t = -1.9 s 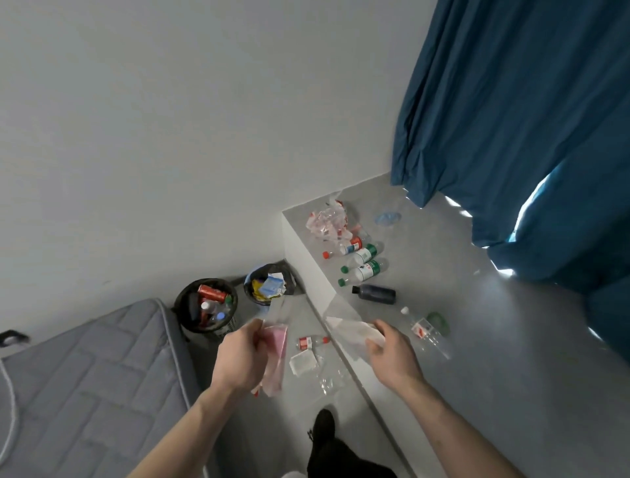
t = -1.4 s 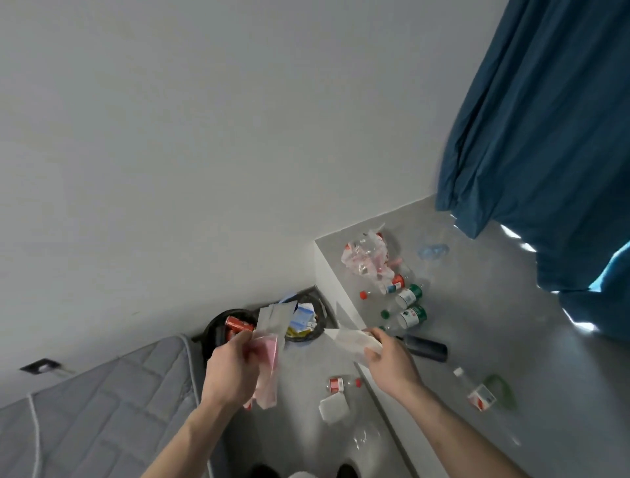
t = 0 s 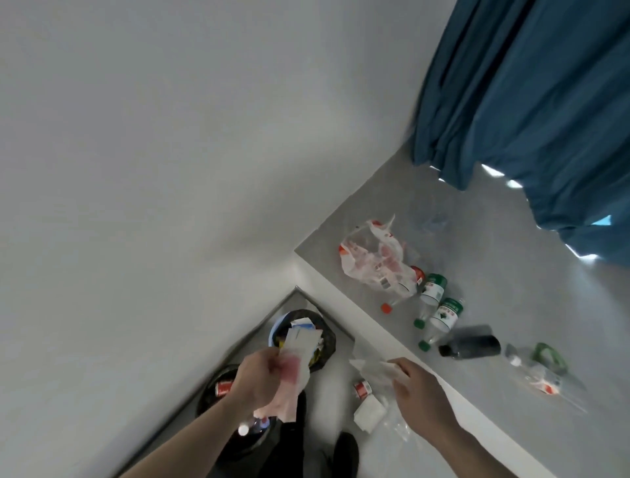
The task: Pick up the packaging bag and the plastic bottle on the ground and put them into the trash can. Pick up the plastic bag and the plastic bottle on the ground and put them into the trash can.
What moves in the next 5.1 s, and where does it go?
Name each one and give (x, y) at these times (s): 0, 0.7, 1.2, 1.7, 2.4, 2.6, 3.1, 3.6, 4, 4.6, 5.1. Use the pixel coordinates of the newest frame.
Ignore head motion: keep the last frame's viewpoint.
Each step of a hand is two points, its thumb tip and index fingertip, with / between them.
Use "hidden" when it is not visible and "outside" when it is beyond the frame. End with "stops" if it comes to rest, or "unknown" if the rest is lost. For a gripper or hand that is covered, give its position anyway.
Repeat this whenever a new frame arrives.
pink and clear packaging bags: (292, 372) (308, 340) (305, 348) (299, 355) stops
white translucent packaging bag: (376, 369) (341, 339) (336, 339) (310, 324) (301, 335) (302, 336) stops
left hand: (276, 368)/(286, 371) (300, 328)/(307, 326) (307, 351)/(307, 337) (276, 340)/(283, 333) (275, 343)/(282, 339) (273, 347)/(282, 343) (278, 343)/(287, 340) (294, 335)/(302, 322) (303, 372)/(315, 350) (416, 397)/(426, 370) (425, 407)/(431, 374)
right hand: (397, 384)/(385, 373) (349, 344)/(343, 337) (342, 345)/(336, 337) (315, 337)/(309, 324) (287, 347)/(300, 334) (287, 349)/(302, 334) (302, 353)/(309, 327) (340, 357)/(350, 330) (382, 435)/(396, 401) outside/(529, 450) outside/(579, 454)

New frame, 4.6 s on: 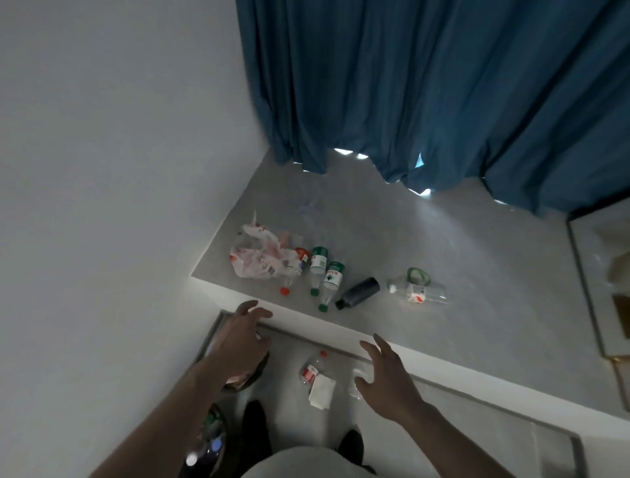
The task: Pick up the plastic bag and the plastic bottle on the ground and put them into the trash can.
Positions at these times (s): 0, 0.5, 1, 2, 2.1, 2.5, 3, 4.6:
white plastic bag with red print: (262, 254) (262, 254) (262, 254) (268, 244) (265, 238) (273, 257) (315, 317) (275, 407)
clear bottle with white cap: (417, 293) (417, 293) (417, 293) (417, 293) (417, 293) (417, 293) (413, 295) (358, 370)
left hand: (265, 337)/(272, 316) (269, 341)/(273, 316) (256, 285)/(258, 272) (251, 242)/(256, 233) (249, 239)/(253, 228) (273, 263)/(269, 249) (322, 317)/(316, 298) (273, 440)/(262, 417)
right hand: (356, 375)/(362, 339) (386, 360)/(390, 325) (349, 309)/(358, 286) (365, 309)/(378, 292) (376, 312)/(387, 293) (424, 316)/(428, 296) (426, 304)/(421, 277) (351, 394)/(366, 375)

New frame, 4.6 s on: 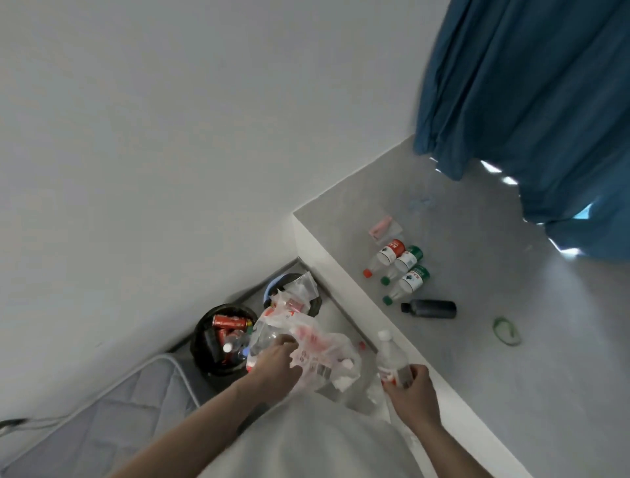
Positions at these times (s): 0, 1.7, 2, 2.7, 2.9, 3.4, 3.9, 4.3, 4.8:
white plastic bag with red print: (310, 347) hidden (291, 296) stops
clear bottle with white cap: (395, 371) (325, 331) (326, 331) (319, 348) (317, 360) (312, 340) (312, 340) (299, 347) (226, 345)
clear bottle with red cap: hidden hidden hidden hidden hidden (341, 351) (345, 356) (335, 346) (294, 339)
right hand: (381, 380)/(404, 375) (314, 330)/(325, 327) (315, 335)/(325, 331) (309, 355)/(321, 348) (317, 374)/(330, 359) (334, 357)/(347, 346) (327, 357)/(335, 358) (326, 352)/(331, 350) (280, 353)/(305, 330)

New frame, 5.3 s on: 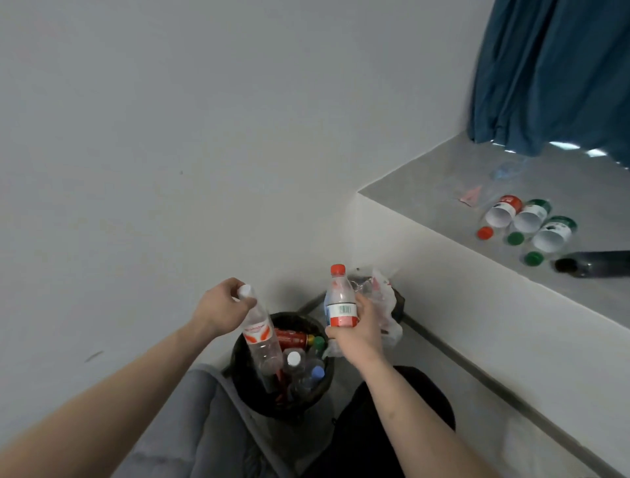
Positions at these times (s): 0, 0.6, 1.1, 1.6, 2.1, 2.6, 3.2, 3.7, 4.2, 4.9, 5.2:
white plastic bag with red print: (377, 304) (377, 304) (377, 304) (377, 304) (377, 304) (377, 304) (377, 304) (377, 304) (377, 304) (364, 303) (364, 309)
clear bottle with white cap: (261, 337) (267, 360) (271, 349) (269, 357) stops
clear bottle with red cap: (341, 311) (346, 316) (339, 325) (320, 332) (315, 330) (292, 329) (300, 330) stops
left hand: (252, 299)/(246, 293) (254, 312)/(247, 317) (269, 330)/(257, 325) (317, 293)/(311, 283) (295, 298)/(293, 306) (282, 292)/(274, 300) (297, 314)/(276, 295) (298, 312)/(271, 303) (294, 303)/(278, 298) (304, 290)/(300, 280) (316, 294)/(313, 286)
right hand: (325, 332)/(349, 289) (331, 328)/(353, 295) (325, 338)/(346, 302) (309, 355)/(321, 312) (352, 312)/(357, 295) (355, 307)/(361, 293) (353, 304)/(359, 292) (353, 308)/(357, 294) (356, 309)/(358, 296) (367, 249)/(365, 237) (371, 283)/(366, 274)

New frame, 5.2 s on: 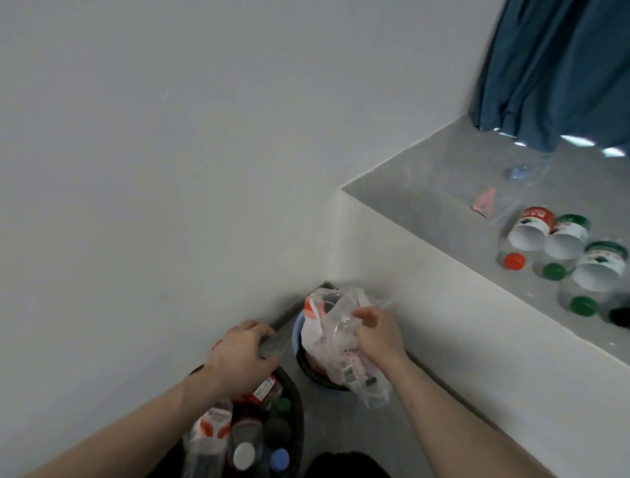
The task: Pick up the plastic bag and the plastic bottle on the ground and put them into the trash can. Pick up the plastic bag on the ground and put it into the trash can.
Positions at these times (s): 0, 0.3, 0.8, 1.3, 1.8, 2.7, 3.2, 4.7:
left hand: (280, 350)/(276, 332) (312, 375)/(309, 351) (335, 389)/(335, 379) (333, 336)/(342, 310) (345, 335)/(357, 323) outside outside outside/(518, 443)
right hand: (358, 328)/(351, 314) (391, 357)/(380, 341) outside/(496, 455) outside outside outside outside outside

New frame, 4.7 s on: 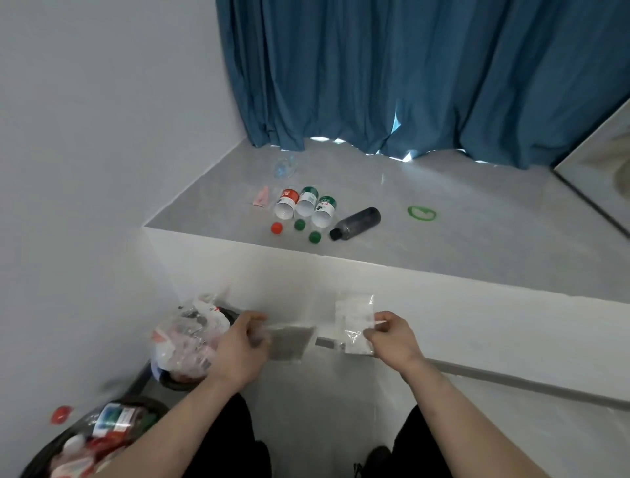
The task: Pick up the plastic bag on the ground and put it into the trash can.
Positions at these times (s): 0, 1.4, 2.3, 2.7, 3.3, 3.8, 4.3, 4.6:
whitish square plastic bag: (283, 341) (274, 169) (260, 192) (264, 192) (266, 194) (266, 194) (266, 195) (248, 162)
small clear plastic bag: (355, 322) (409, 170) (387, 187) (300, 148) (280, 155) (289, 152) (294, 156) (301, 139)
clear bag with pink patch: (262, 197) (262, 197) (266, 194) (264, 194) (251, 196) (252, 195) (252, 196) (239, 178)
green ring-shaped plastic wrapper: (422, 213) (422, 213) (403, 204) hidden hidden hidden hidden (293, 155)
clear bluish plastic wrapper: (285, 167) (285, 167) (285, 167) (285, 167) (285, 167) (298, 161) (302, 168) (306, 159)
left hand: (263, 346)/(266, 323) (264, 165)/(261, 162) (259, 186)/(267, 181) (261, 191)/(267, 178) (264, 195)/(266, 182) (260, 194)/(264, 183) (260, 195)/(263, 184) (238, 172)/(240, 162)
right hand: (367, 336)/(365, 326) (421, 194)/(428, 185) (403, 205)/(404, 202) (307, 162)/(307, 161) (287, 168)/(288, 170) (299, 161)/(299, 163) (305, 164)/(303, 161) (310, 150)/(308, 148)

